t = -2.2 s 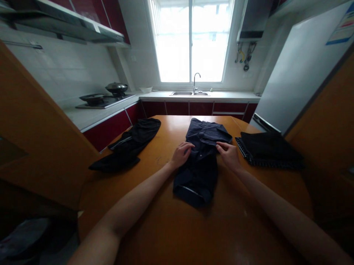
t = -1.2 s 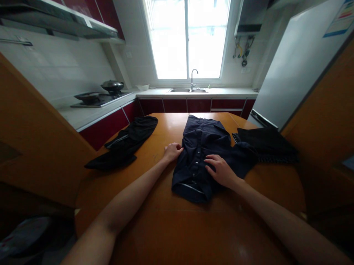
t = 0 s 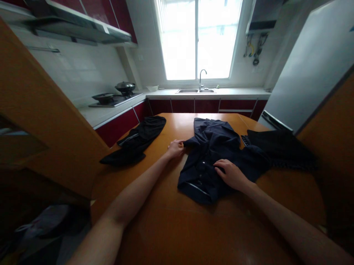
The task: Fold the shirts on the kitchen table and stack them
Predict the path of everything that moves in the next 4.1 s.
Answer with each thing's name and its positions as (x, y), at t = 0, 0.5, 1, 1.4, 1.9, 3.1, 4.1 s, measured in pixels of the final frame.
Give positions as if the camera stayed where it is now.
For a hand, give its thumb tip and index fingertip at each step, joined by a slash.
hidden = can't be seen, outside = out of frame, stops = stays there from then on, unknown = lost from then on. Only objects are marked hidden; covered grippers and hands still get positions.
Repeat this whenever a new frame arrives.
navy button-up shirt: (210, 152) (209, 152) (207, 150) (206, 150) (208, 150) (201, 164) (200, 170)
left hand: (185, 148)/(185, 144) (165, 132)/(167, 130) (146, 137)/(147, 133) (160, 138)/(161, 131) (181, 163)/(183, 165) (178, 145)/(178, 143) unknown
right hand: (216, 168)/(212, 167) (216, 169)/(212, 168) (216, 170)/(213, 168) (210, 178)/(208, 178) (211, 206)/(205, 193) (215, 140)/(215, 138) (223, 130)/(227, 129)

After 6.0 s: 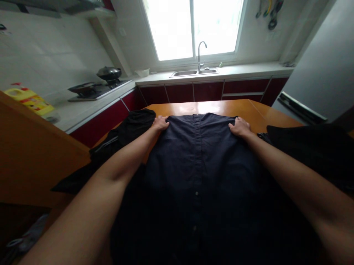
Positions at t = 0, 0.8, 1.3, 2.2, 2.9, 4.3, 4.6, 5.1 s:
navy button-up shirt: (197, 173) (199, 170) (198, 174) (199, 184) (196, 226) (196, 226) (196, 226) (197, 204)
left hand: (170, 122)/(169, 118) (174, 122)/(170, 119) (138, 156)/(139, 149) (121, 190)/(121, 177) (99, 247)/(110, 223) (170, 160)/(167, 149) (172, 152)/(170, 143) (160, 126)/(157, 126)
right hand: (229, 123)/(237, 117) (202, 131)/(206, 124) (225, 160)/(218, 152) (301, 209)/(303, 200) (324, 252)/(312, 228) (226, 169)/(228, 154) (232, 171)/(234, 156) (231, 136)/(233, 131)

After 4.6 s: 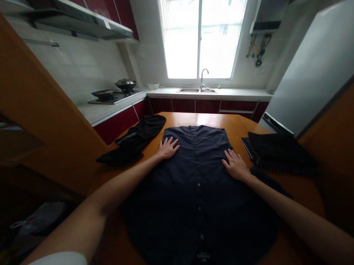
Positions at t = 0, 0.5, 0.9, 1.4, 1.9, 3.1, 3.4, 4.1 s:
left hand: (179, 146)/(177, 140) (171, 127)/(168, 127) (172, 129)/(171, 127) (181, 124)/(181, 121) (194, 125)/(193, 124) (194, 136)/(192, 131) (187, 128)/(185, 124) (190, 132)/(188, 128)
right hand: (222, 160)/(225, 152) (223, 137)/(225, 135) unknown

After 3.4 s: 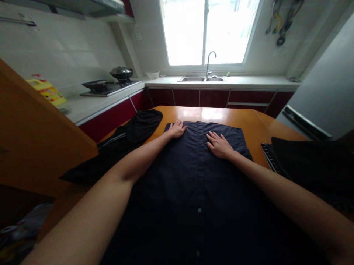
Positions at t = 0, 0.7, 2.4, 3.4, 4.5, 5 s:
right hand: (207, 143)/(207, 135) (207, 143)/(206, 135) (207, 143)/(206, 135) (207, 142)/(206, 135) (216, 139)/(216, 131) (210, 152)/(211, 141)

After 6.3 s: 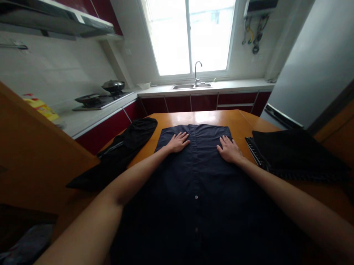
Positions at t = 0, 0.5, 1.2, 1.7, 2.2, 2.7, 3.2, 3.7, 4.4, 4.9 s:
navy button-up shirt: (196, 177) (196, 177) (196, 177) (196, 177) (196, 177) (196, 177) (196, 177) (196, 177) (199, 183) (199, 184)
left hand: (188, 140)/(187, 134) (184, 134)/(185, 129) (183, 134)/(183, 130) (184, 134)/(183, 129) (183, 134)/(183, 129) (183, 134)/(183, 129) (185, 131)/(184, 128) (184, 146)/(186, 139) (123, 184)/(121, 177) (119, 199)/(112, 198)
right hand: (217, 146)/(220, 138) (190, 146)/(188, 138) (189, 134)/(189, 127) (196, 130)/(197, 126) (201, 141)/(201, 134) (204, 133)/(206, 128) (202, 134)/(204, 128) (202, 132)/(202, 128) (171, 191)/(167, 179) (172, 193)/(169, 182)

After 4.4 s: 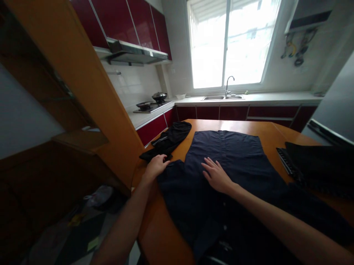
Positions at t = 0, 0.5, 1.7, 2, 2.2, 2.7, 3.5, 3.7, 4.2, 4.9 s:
left hand: (170, 162)/(168, 157) (166, 172)/(162, 170) (187, 165)/(185, 166) (187, 164)/(182, 167) (184, 158)/(183, 161) (199, 170)/(201, 161) (200, 166)/(202, 158) (199, 163)/(197, 155) (200, 165)/(202, 157) (195, 187)/(200, 173)
right hand: (204, 172)/(200, 165) (204, 175)/(201, 168) (204, 175)/(199, 174) (205, 176)/(201, 176) (205, 179)/(202, 179) (205, 182)/(196, 176) (204, 179)/(200, 168) (204, 181)/(200, 170) stops

